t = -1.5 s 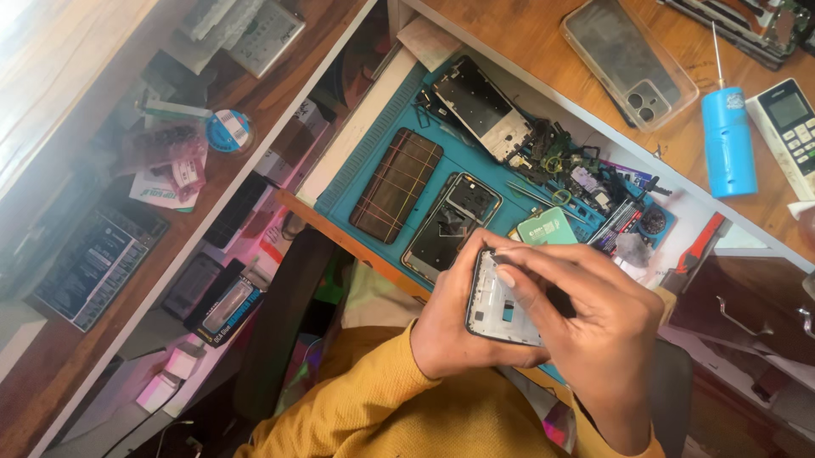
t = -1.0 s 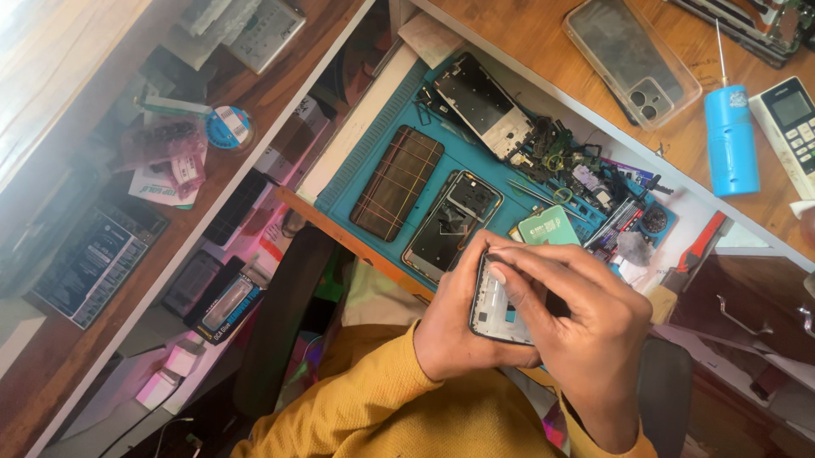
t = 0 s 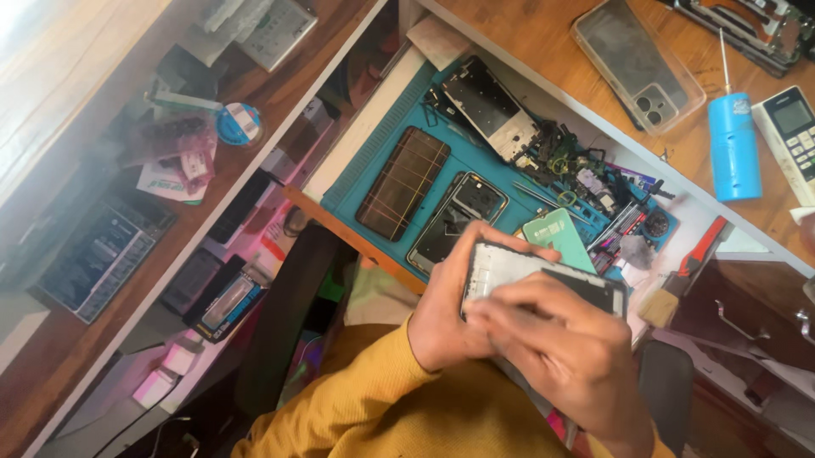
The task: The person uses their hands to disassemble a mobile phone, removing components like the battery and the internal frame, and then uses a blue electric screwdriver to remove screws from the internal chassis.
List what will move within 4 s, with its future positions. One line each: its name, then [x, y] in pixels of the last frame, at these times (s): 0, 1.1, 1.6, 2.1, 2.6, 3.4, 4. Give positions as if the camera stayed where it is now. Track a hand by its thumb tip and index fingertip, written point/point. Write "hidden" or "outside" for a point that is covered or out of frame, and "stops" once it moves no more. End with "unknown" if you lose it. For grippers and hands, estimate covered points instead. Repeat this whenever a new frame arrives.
silver and black phone mid-frame: [541, 282] [557, 279] [558, 269] [550, 264] [531, 265] [531, 300] [548, 317]
small dark scraper blade: hidden [537, 283] [490, 290] [491, 286] [487, 282] [514, 258] [534, 239]
left hand: [537, 324]/[518, 249] [554, 347]/[533, 213] [551, 330]/[523, 243] [554, 336]/[522, 246] [550, 330]/[517, 252] [556, 362]/[555, 222] [561, 379]/[547, 189]
right hand: [483, 322]/[482, 300] [550, 295]/[556, 264] [501, 303]/[504, 279] [501, 299]/[507, 274] [494, 295]/[501, 271] [522, 298]/[514, 286] [542, 255]/[554, 228]

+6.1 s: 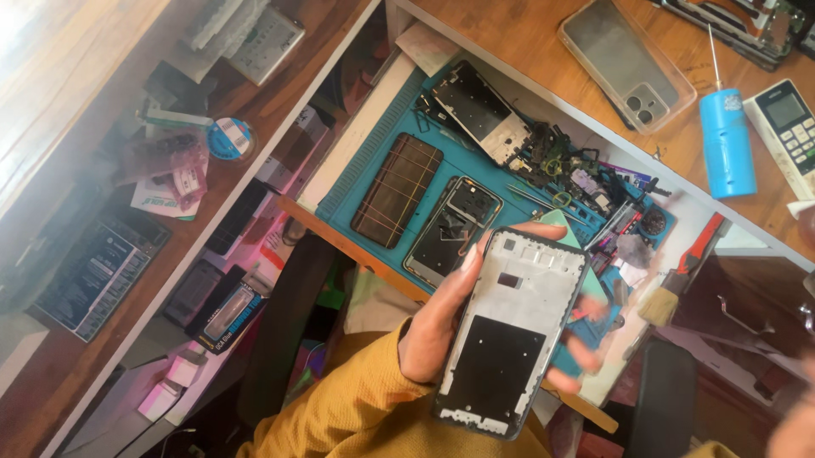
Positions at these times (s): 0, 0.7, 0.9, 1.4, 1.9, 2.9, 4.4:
silver and black phone mid-frame: [512, 331] [506, 326] [508, 327] [505, 324] [502, 326] [509, 342] [491, 311]
small dark scraper blade: hidden [526, 238] [529, 238] [505, 241] [506, 240] [520, 245] [478, 263]
left hand: [461, 241]/[547, 244] [483, 236]/[549, 228] [485, 237]/[551, 229] [483, 237]/[549, 219] [478, 244]/[540, 236] [484, 256]/[554, 271] [463, 226]/[519, 223]
right hand: [779, 325]/[789, 307] [528, 248]/[550, 228] [530, 249]/[550, 230] [512, 250]/[526, 227] [510, 253]/[521, 229] [522, 257]/[537, 232] [484, 278]/[492, 256]

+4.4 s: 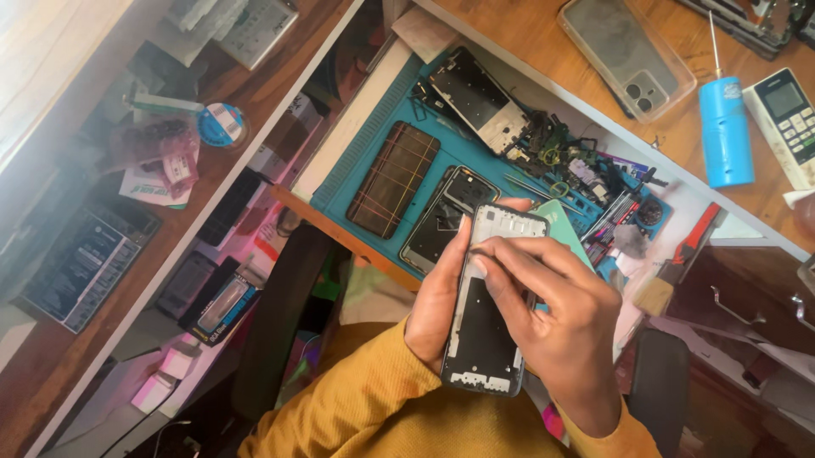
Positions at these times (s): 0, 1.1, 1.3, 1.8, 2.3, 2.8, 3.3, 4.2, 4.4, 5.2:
silver and black phone mid-frame: [490, 300] [493, 312] [498, 315] [501, 309] [494, 316] [499, 318] [492, 285] [473, 253] [488, 252] [501, 249]
small dark scraper blade: [478, 252] [493, 233] [496, 229] [499, 214] [484, 240] hidden hidden [436, 329] [460, 281] hidden
left hand: [461, 215]/[518, 211] [459, 220]/[525, 209] [462, 222]/[530, 211] [466, 221]/[543, 233] [462, 230]/[520, 224] [472, 227]/[529, 225] [461, 200]/[522, 190] [436, 169]/[492, 160] [440, 175]/[495, 164] [465, 171]/[518, 169]
right hand: [484, 267]/[492, 245] [496, 267]/[486, 245] [507, 242]/[508, 212] [506, 226]/[514, 201] [489, 251]/[491, 225] [498, 248]/[500, 225] [474, 293]/[474, 271] [452, 337]/[448, 312] [470, 297]/[467, 277] [494, 310]/[466, 302]

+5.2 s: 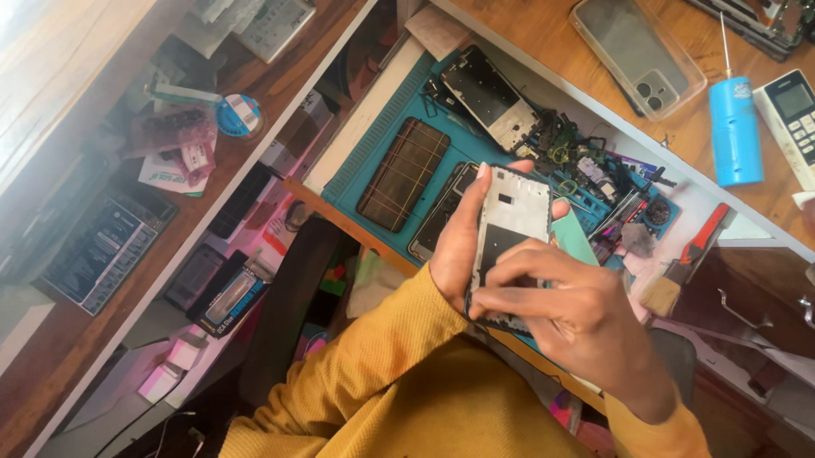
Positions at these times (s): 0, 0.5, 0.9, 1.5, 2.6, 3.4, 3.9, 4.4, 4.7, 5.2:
silver and black phone mid-frame: [511, 242] [517, 244] [513, 251] [509, 244] [500, 258] [533, 308] [512, 288] [512, 278] [515, 277] [520, 263]
orange-handled paint brush: [702, 238] [702, 238] [702, 238] [702, 238] [710, 248] [666, 320] [707, 342] [575, 289] [706, 347] [640, 335]
left hand: [478, 163]/[530, 163] [487, 166]/[539, 169] [490, 164]/[545, 169] [481, 150]/[540, 153] [460, 183]/[512, 157] [532, 232]/[572, 215] [516, 223]/[551, 188] [502, 217]/[545, 194] [510, 212]/[554, 190] [513, 209]/[557, 175]
right hand: [504, 300]/[477, 290] [522, 308]/[496, 299] [517, 310]/[495, 304] [596, 284]/[588, 279] [672, 278]/[709, 276] [614, 257]/[594, 244] [605, 268]/[602, 240] [560, 289]/[564, 272] [589, 255]/[611, 235] [554, 256]/[558, 237]

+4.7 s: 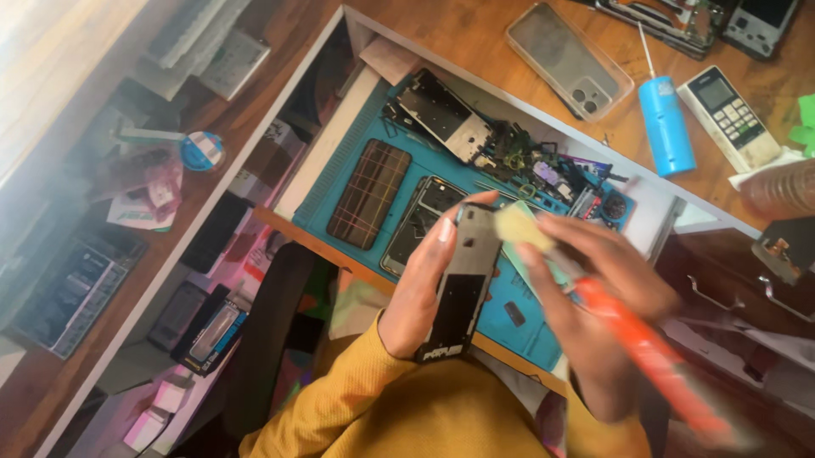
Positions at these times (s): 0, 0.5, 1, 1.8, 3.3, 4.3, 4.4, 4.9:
silver and black phone mid-frame: [462, 281] [461, 267] [461, 259] [439, 229] [464, 248] [455, 269] [455, 271] [458, 276]
orange-handled paint brush: [624, 326] [568, 321] [551, 341] [606, 325] [548, 336] [527, 309] [533, 312] [527, 331]
left hand: [447, 220]/[492, 197] [445, 216]/[490, 182] [447, 194]/[493, 177] [392, 166]/[438, 137] [435, 202]/[471, 169] [436, 218]/[471, 186] [442, 222]/[478, 188] [450, 228]/[483, 193]
right hand: [527, 254]/[543, 233] [497, 257]/[497, 239] [481, 295]/[475, 278] [507, 287]/[505, 267] [487, 244]/[501, 224] [489, 232]/[493, 201] [486, 236]/[491, 205] [482, 242]/[484, 215]

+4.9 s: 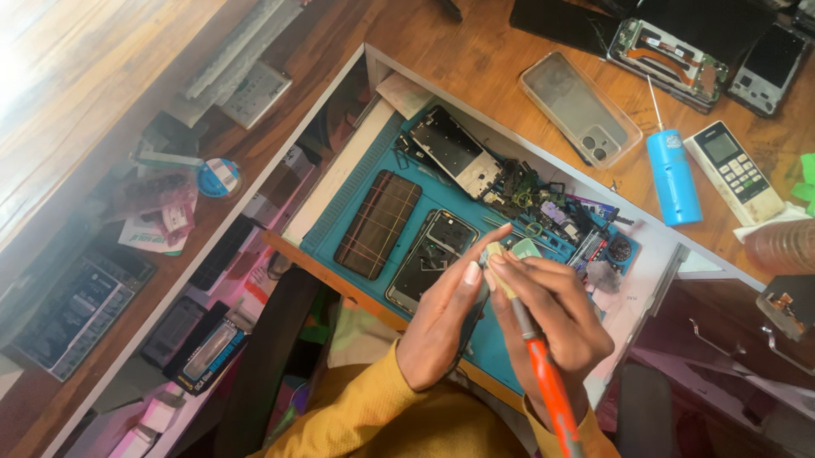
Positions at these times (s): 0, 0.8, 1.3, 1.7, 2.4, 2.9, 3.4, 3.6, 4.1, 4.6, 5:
silver and black phone mid-frame: [474, 312] [461, 314] [465, 314] [470, 310] [467, 309] [466, 303] [473, 309] [478, 303] [492, 357] [476, 336] [468, 316]
orange-handled paint brush: [545, 375] [693, 355] [681, 352] [676, 348] [593, 358] [553, 354] [572, 351] [580, 349] [646, 362] [670, 377] [569, 371]
left hand: [470, 265]/[501, 231] [420, 231]/[490, 215] [432, 239]/[494, 222] [439, 249]/[480, 217] [444, 252]/[488, 225] [455, 258]/[490, 230] [459, 261]/[496, 235] [471, 273]/[497, 244] [479, 273]/[538, 284] [456, 254]/[519, 252] [462, 256]/[509, 244]
right hand: [498, 280]/[503, 254] [605, 247]/[604, 235] [580, 261]/[577, 249] [566, 263]/[573, 242] [518, 268]/[531, 252] [492, 274]/[502, 255] [501, 267]/[511, 251] [509, 269]/[516, 253] [553, 270]/[563, 254] [551, 290]/[564, 270] [515, 282]/[522, 260]

